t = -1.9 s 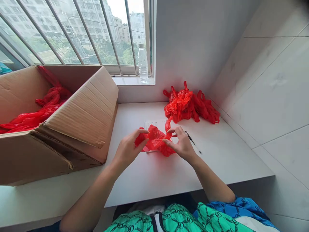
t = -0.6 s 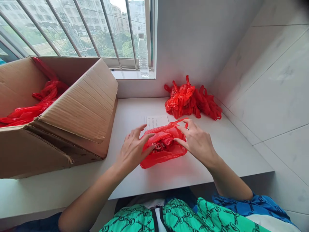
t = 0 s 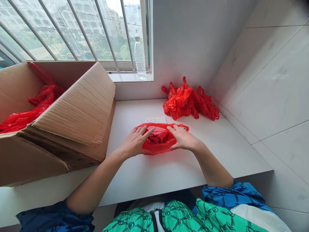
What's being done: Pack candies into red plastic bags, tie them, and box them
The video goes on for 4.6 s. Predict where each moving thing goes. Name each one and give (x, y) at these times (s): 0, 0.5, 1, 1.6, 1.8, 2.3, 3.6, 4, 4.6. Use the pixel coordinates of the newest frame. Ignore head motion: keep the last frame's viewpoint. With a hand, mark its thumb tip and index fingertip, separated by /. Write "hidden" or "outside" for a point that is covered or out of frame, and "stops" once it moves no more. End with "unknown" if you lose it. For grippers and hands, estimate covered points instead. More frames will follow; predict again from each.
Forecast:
red and gold snack packet: hidden (163, 137) (178, 120) (157, 133) (158, 135) (161, 133) (156, 131) (164, 127) (162, 130)
left hand: (151, 152)/(154, 130) (155, 143)/(158, 134) (152, 144)/(156, 132) (155, 139)/(152, 143) (155, 140)/(151, 146) (148, 141)/(146, 138) (149, 134)/(147, 140) (151, 142)/(151, 137) (148, 136)/(147, 134)
right hand: (171, 150)/(165, 130) (165, 145)/(163, 133) (180, 116)/(175, 116) (161, 127)/(162, 131) (161, 128)/(163, 133) (165, 134)/(161, 127) (158, 128)/(157, 132) (170, 122)/(168, 124) (160, 136)/(159, 135)

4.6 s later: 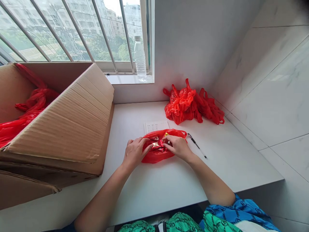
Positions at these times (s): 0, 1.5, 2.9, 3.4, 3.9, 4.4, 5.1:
left hand: (151, 144)/(150, 142) (153, 141)/(148, 149) (153, 144)/(152, 135) (152, 144)/(156, 139) (154, 146)/(156, 138) (156, 147)/(157, 141) (152, 143)/(155, 144)

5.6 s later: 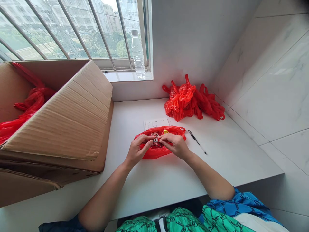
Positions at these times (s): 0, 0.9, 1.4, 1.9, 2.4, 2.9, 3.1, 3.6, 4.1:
left hand: (152, 142)/(155, 139) (137, 132)/(138, 129) (140, 145)/(134, 150) (123, 124)/(121, 120) (124, 109)/(108, 88) (130, 112)/(130, 104) (145, 119)/(158, 124) (150, 120)/(147, 121) (152, 134)/(152, 124)
right hand: (162, 142)/(159, 142) (183, 124)/(181, 126) (183, 131)/(183, 132) (200, 97)/(195, 102) (203, 96)/(196, 80) (171, 112)/(170, 95) (147, 136)/(147, 114) (158, 118)/(154, 119) (154, 134)/(155, 129)

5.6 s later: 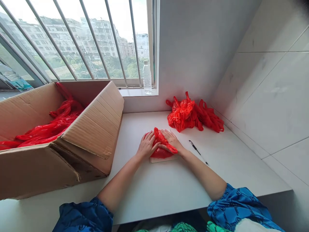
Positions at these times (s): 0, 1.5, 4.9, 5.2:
red plastic bag with candies: (162, 146) (159, 153) hidden hidden
second red plastic bag with candies: hidden hidden (192, 107) (179, 122)
left hand: (159, 142)/(159, 135) (161, 150)/(160, 140) unknown
right hand: (158, 145)/(159, 130) (160, 151)/(158, 143) (197, 104)/(196, 100) (186, 119)/(178, 112)

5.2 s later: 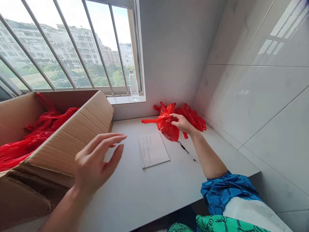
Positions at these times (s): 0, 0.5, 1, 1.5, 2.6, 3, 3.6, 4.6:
second red plastic bag with candies: (167, 126) (156, 144) (150, 150) (152, 146) (149, 145) (146, 152) (153, 151) (153, 153)
left hand: (123, 144)/(127, 139) (150, 144)/(152, 138) (145, 144)/(146, 148) (148, 148)/(149, 144) (133, 141)/(131, 137) (128, 143)/(129, 150) (147, 148)/(146, 153) (146, 156)/(145, 144)
right hand: (172, 123)/(165, 118) (160, 143)/(155, 136) (158, 142)/(157, 144) (161, 144)/(159, 143) (168, 135)/(169, 132) (155, 156)/(154, 146) (165, 147)/(160, 147) (157, 152)/(160, 146)

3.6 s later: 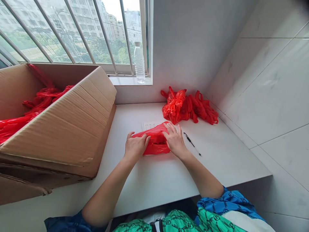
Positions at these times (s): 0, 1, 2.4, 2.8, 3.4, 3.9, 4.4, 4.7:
left hand: (150, 137)/(148, 141) (147, 144)/(148, 132) (147, 136)/(150, 136) (147, 141)/(150, 132) (147, 138)/(152, 137) (149, 136)/(147, 140) (151, 137)/(152, 131) (150, 136)/(151, 139)
right hand: (168, 137)/(163, 137) (159, 140)/(163, 135) (158, 140)/(158, 141) (162, 134)/(159, 132) (166, 130)/(163, 129) (164, 132)/(163, 133) (160, 133)/(159, 134) (159, 135)/(158, 137)

